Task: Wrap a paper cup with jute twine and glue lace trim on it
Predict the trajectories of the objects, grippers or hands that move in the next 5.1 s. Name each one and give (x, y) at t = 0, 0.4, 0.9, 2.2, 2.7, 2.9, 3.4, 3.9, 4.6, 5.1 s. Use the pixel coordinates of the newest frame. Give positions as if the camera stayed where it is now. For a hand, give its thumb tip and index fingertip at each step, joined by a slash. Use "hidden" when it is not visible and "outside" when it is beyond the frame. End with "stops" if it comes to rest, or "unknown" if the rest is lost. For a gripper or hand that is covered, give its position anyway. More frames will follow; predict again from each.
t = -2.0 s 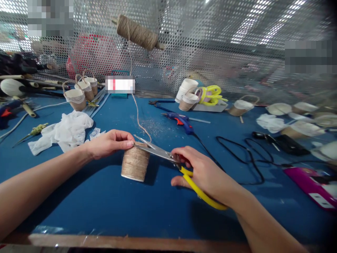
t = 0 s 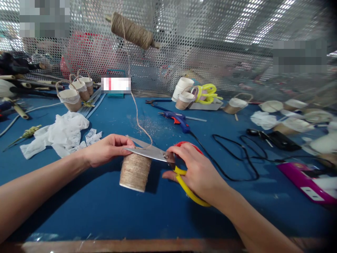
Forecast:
twine-wrapped paper cup: (135, 172) (135, 169) (140, 176) (141, 163) (143, 162) (146, 161) (144, 157) (139, 147) (136, 140) (133, 139)
red and yellow handled scissors: (170, 157) (171, 157) (166, 149) (209, 162) (209, 162) (209, 162) (209, 162) (209, 162) (200, 130) (176, 153)
left hand: (136, 153)/(132, 153) (137, 150)/(134, 153) (141, 161)/(136, 166) (156, 173)/(149, 157) (136, 156)/(154, 156) (140, 159)/(156, 153) (155, 177)/(150, 152) (147, 157)/(141, 140) (138, 145)/(139, 133) (139, 141)/(138, 131)
right hand: (161, 173)/(167, 156) (162, 168)/(169, 158) (169, 154)/(166, 149) (153, 148)/(154, 159) (167, 143)/(156, 141) (159, 150)/(157, 155) (158, 152)/(159, 158) (185, 118)/(186, 121) (187, 138)/(179, 128) (165, 172)/(171, 151)

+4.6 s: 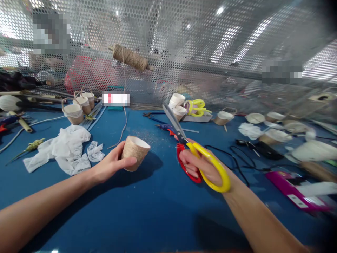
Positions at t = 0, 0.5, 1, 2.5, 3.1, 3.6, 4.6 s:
red and yellow handled scissors: (189, 145) (171, 164) (169, 168) (172, 161) (167, 170) (165, 171) (179, 157)
left hand: (137, 158)/(138, 145) (138, 154)/(137, 144) (139, 159)/(136, 147) (141, 164)/(136, 145) (141, 166)/(133, 144) (141, 166)/(133, 143) (132, 149)/(139, 150)
right hand: (179, 150)/(173, 141) (162, 183)/(166, 162) (160, 188)/(164, 164) (160, 175)/(165, 154) (154, 187)/(161, 165) (154, 182)/(160, 167) (167, 163)/(172, 151)

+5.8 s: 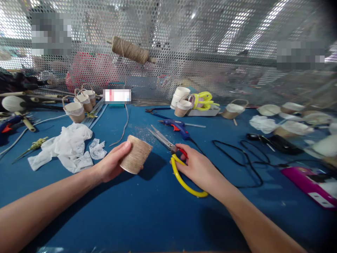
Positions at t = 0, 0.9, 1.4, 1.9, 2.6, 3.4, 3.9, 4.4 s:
twine-wrapped paper cup: (136, 155) (143, 165) (139, 156) (140, 158) (140, 158) (145, 153) (142, 137) (142, 134)
red and yellow handled scissors: (175, 152) (175, 160) (175, 160) (175, 160) (176, 156) stops
left hand: (132, 141)/(142, 148) (144, 166)/(146, 153) (144, 169)/(139, 145) (146, 174)/(140, 141) (147, 173)/(141, 144) (148, 166)/(141, 143) (144, 150)/(140, 130) (144, 146)/(140, 127)
right hand: (174, 160)/(174, 148) (170, 155)/(173, 163) (221, 131)/(219, 137) unknown

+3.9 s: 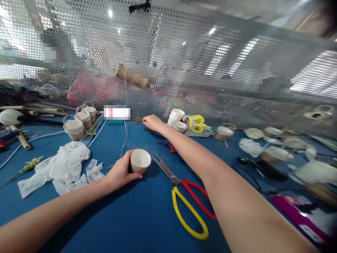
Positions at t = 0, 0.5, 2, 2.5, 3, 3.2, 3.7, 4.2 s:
white lace strip: (94, 171) (94, 171) (137, 197) (140, 188) (132, 194) (139, 199) (150, 199) (141, 178)
left hand: (141, 175)/(138, 152) (141, 170)/(138, 149) (136, 197)/(132, 195) (124, 188)/(121, 189) (117, 179)/(109, 180) (141, 207)/(136, 193) (147, 200)/(138, 201) (132, 178)/(123, 177)

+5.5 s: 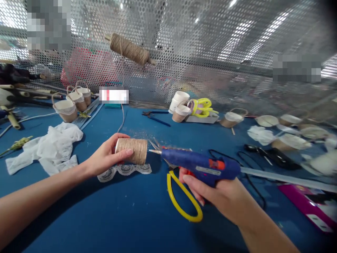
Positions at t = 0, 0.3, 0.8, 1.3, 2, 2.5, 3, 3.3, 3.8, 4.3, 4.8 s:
twine-wrapped paper cup: (132, 151) (131, 151) (131, 152) (132, 153) (132, 156) stops
blue hot glue gun: (203, 167) (197, 174) (198, 173) (199, 176) (200, 174) (202, 174) (202, 175) (205, 176) (206, 178) (208, 173) (209, 175)
left hand: (134, 150)/(130, 142) (135, 148)/(130, 144) (134, 147)/(129, 146) (134, 148)/(130, 146) (136, 153)/(131, 147) (135, 152)/(131, 147) (136, 157)/(132, 147) (135, 156)/(132, 146) (134, 153)/(131, 146) (135, 157)/(132, 148) (135, 157)/(132, 147)
right hand: (182, 174)/(180, 178) (178, 183)/(177, 189) (180, 184)/(182, 191) (179, 184)/(181, 190) (181, 182)/(182, 188) (182, 180)/(187, 192) (182, 182)/(188, 193) (184, 183)/(187, 192) (183, 185)/(183, 188) (186, 180)/(190, 191) (185, 183)/(190, 195)

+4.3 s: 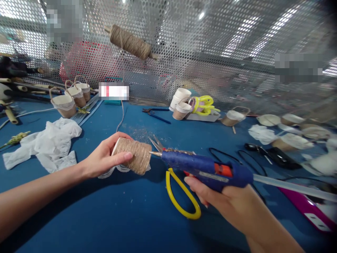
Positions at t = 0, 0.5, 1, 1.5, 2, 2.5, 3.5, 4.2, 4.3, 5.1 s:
blue hot glue gun: (209, 170) (209, 172) (206, 172) (208, 170) (210, 169) (212, 174) (211, 167) (209, 161) (212, 162) (205, 169)
left hand: (134, 153)/(131, 144) (134, 153)/(131, 144) (134, 156)/(131, 142) (134, 151)/(130, 143) (133, 156)/(132, 145) (132, 157)/(131, 140) (133, 164)/(133, 142) stops
right hand: (186, 177)/(189, 188) (185, 180)/(189, 192) (185, 182)/(178, 179) unknown

